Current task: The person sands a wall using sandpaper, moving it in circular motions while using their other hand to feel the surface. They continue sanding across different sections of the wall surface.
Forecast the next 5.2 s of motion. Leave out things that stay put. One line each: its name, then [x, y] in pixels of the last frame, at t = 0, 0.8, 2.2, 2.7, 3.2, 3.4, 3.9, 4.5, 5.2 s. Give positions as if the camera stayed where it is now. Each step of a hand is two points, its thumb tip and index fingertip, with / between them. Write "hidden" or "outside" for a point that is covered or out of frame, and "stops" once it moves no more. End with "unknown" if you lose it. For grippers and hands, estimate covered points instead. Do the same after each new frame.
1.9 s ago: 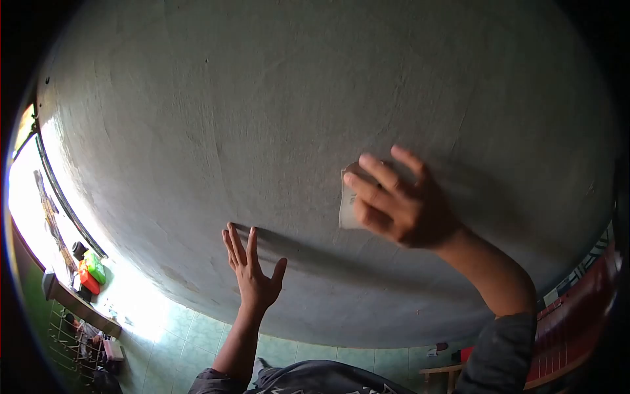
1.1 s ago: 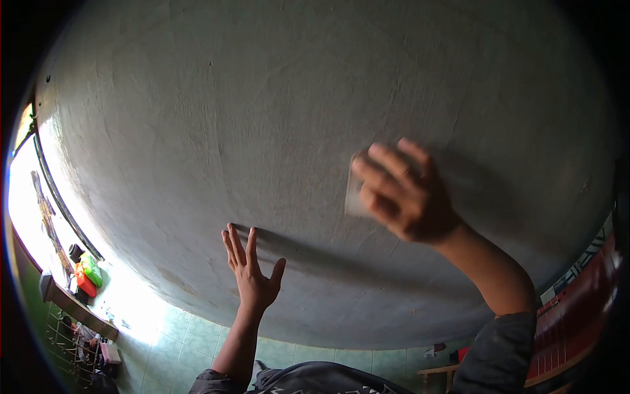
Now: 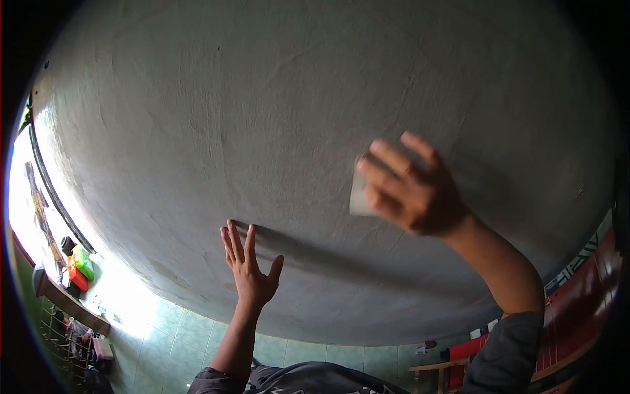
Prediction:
folded sandpaper sheet: [363, 185] [364, 189] [358, 205] [368, 168] [356, 189] [365, 166] [356, 195] [446, 63] [468, 99]
right hand: [367, 198]/[376, 192] [373, 195]/[382, 195] [364, 213]/[373, 209] [370, 185]/[380, 179] [359, 199]/[366, 192] [366, 176]/[378, 172] [357, 203]/[365, 197] [454, 91]/[448, 74] [478, 113]/[465, 91]

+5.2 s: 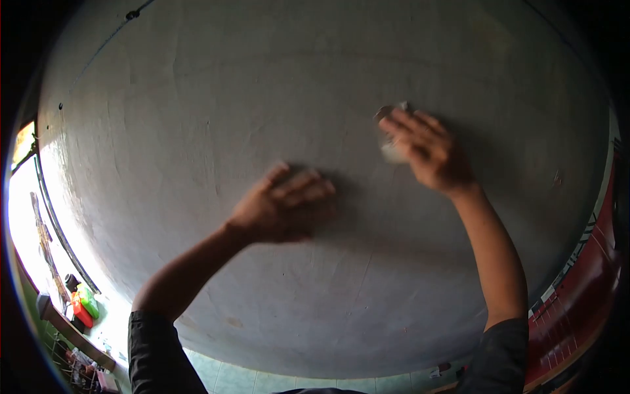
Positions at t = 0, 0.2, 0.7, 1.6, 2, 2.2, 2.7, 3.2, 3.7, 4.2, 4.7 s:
folded sandpaper sheet: [393, 135] [478, 80] [355, 143] [312, 204] [343, 209] [332, 202] [293, 227] [329, 222] [322, 241] [320, 238] [317, 243]
left hand: [306, 243]/[331, 210] [281, 169]/[279, 118] [200, 116]/[202, 72] [163, 194]/[154, 162] [163, 199]/[153, 171] [163, 198]/[154, 172] [159, 194]/[153, 169] [190, 229]/[168, 203] [252, 259]/[225, 234] stops
right hand: [404, 143]/[388, 130] [473, 97]/[473, 79] [375, 135]/[363, 118] [311, 214]/[312, 202] [327, 220]/[334, 206] [324, 219]/[325, 210] [297, 243]/[290, 220] [329, 231]/[330, 228] [330, 242]/[335, 248] [321, 241]/[328, 240] [317, 244]/[319, 240]

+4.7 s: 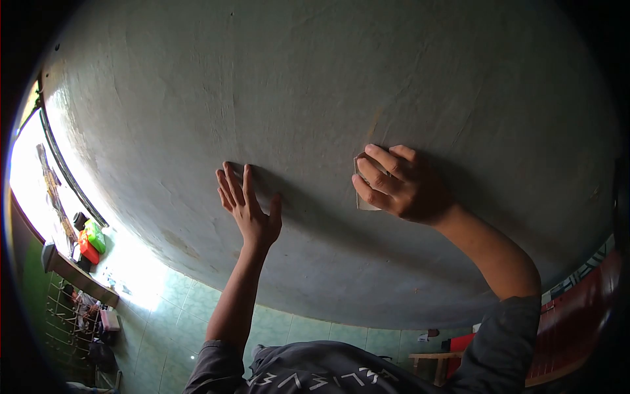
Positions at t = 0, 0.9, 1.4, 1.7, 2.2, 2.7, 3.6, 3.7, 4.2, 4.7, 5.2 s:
folded sandpaper sheet: [367, 183] [378, 173] [373, 174] [371, 178] [369, 183] [381, 162] [369, 186] [383, 158] [364, 192] [381, 158] [363, 197]
right hand: [367, 184]/[370, 180] [376, 168]/[380, 173] [369, 172]/[376, 172] [367, 179]/[374, 178] [365, 186]/[372, 185] [376, 164]/[384, 161] [368, 183]/[375, 181] [374, 166]/[383, 165] [357, 195]/[362, 191] [375, 161]/[381, 158] [359, 198]/[365, 195]

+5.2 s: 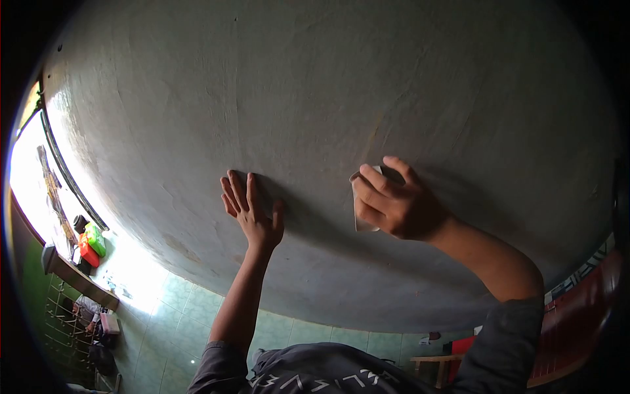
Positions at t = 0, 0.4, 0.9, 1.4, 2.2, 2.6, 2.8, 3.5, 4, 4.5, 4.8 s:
folded sandpaper sheet: [366, 200] [367, 203] [399, 133] [402, 134] [458, 200] [400, 250] [325, 206] [281, 109] [357, 19] [359, 160] [310, 299]
right hand: [362, 201]/[367, 197] [366, 201]/[371, 197] [391, 151]/[387, 143] [407, 137]/[392, 118] [446, 193]/[460, 178] [391, 244]/[410, 241] [331, 207]/[352, 190] [299, 101]/[267, 75] [369, 29]/outside [362, 167]/[370, 135] [308, 292]/[314, 288]

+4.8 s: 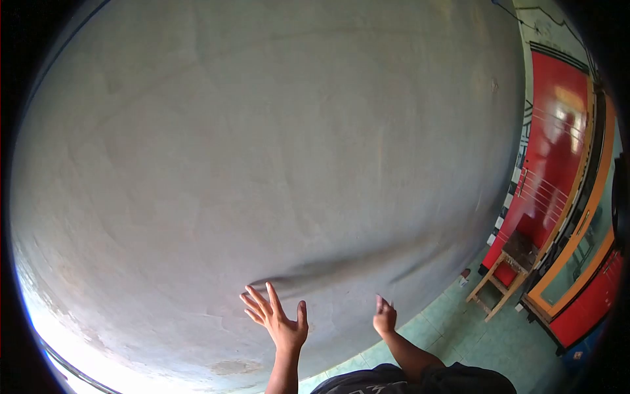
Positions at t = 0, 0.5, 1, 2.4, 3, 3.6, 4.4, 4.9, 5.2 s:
folded sandpaper sheet: [384, 304] [442, 223] [453, 183] [419, 75] [405, 11] [347, 62] [287, 53] [320, 8] [317, 63]
left hand: [299, 303]/[265, 283] [358, 264]/[325, 250] [387, 223]/[361, 214] [289, 178]/[239, 150] [287, 190]/[247, 160] [257, 199]/[207, 171] [245, 216]/[208, 186] [243, 223]/[209, 193] [241, 226]/[212, 197]
right hand: [378, 301]/[379, 295] [438, 218]/[439, 228] [446, 180]/[451, 182] [416, 77]/[406, 60] [395, 16]/outside [351, 57]/[322, 45] [297, 43]/[270, 26] [326, 14]/outside [323, 59]/[296, 56]

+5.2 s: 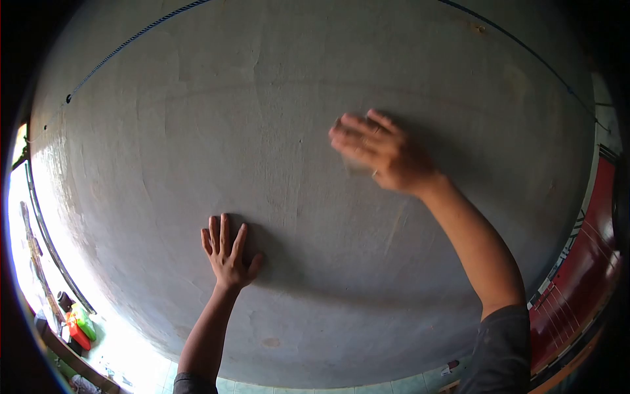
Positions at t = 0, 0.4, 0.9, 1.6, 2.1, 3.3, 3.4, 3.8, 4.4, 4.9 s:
folded sandpaper sheet: [355, 155] [362, 197] [480, 141] [512, 194] [513, 214] [529, 184] [525, 186] [536, 172] [472, 266] [402, 265]
left hand: [259, 252]/[245, 224] [259, 251]/[244, 222] [304, 193]/[302, 154] [441, 175]/[460, 146] [468, 178]/[483, 151] [463, 214]/[460, 183] [460, 214]/[458, 185] [437, 226]/[442, 200] [400, 288]/[387, 269] [297, 290]/[268, 275]
right hand: [363, 151]/[339, 143] [363, 193]/[341, 185] [483, 142]/[481, 122] [513, 193]/[508, 185] [513, 211]/[510, 205] [525, 186]/[531, 175] [525, 183]/[530, 171] [532, 177]/[535, 163] [463, 274]/[469, 260] [400, 265]/[398, 248]

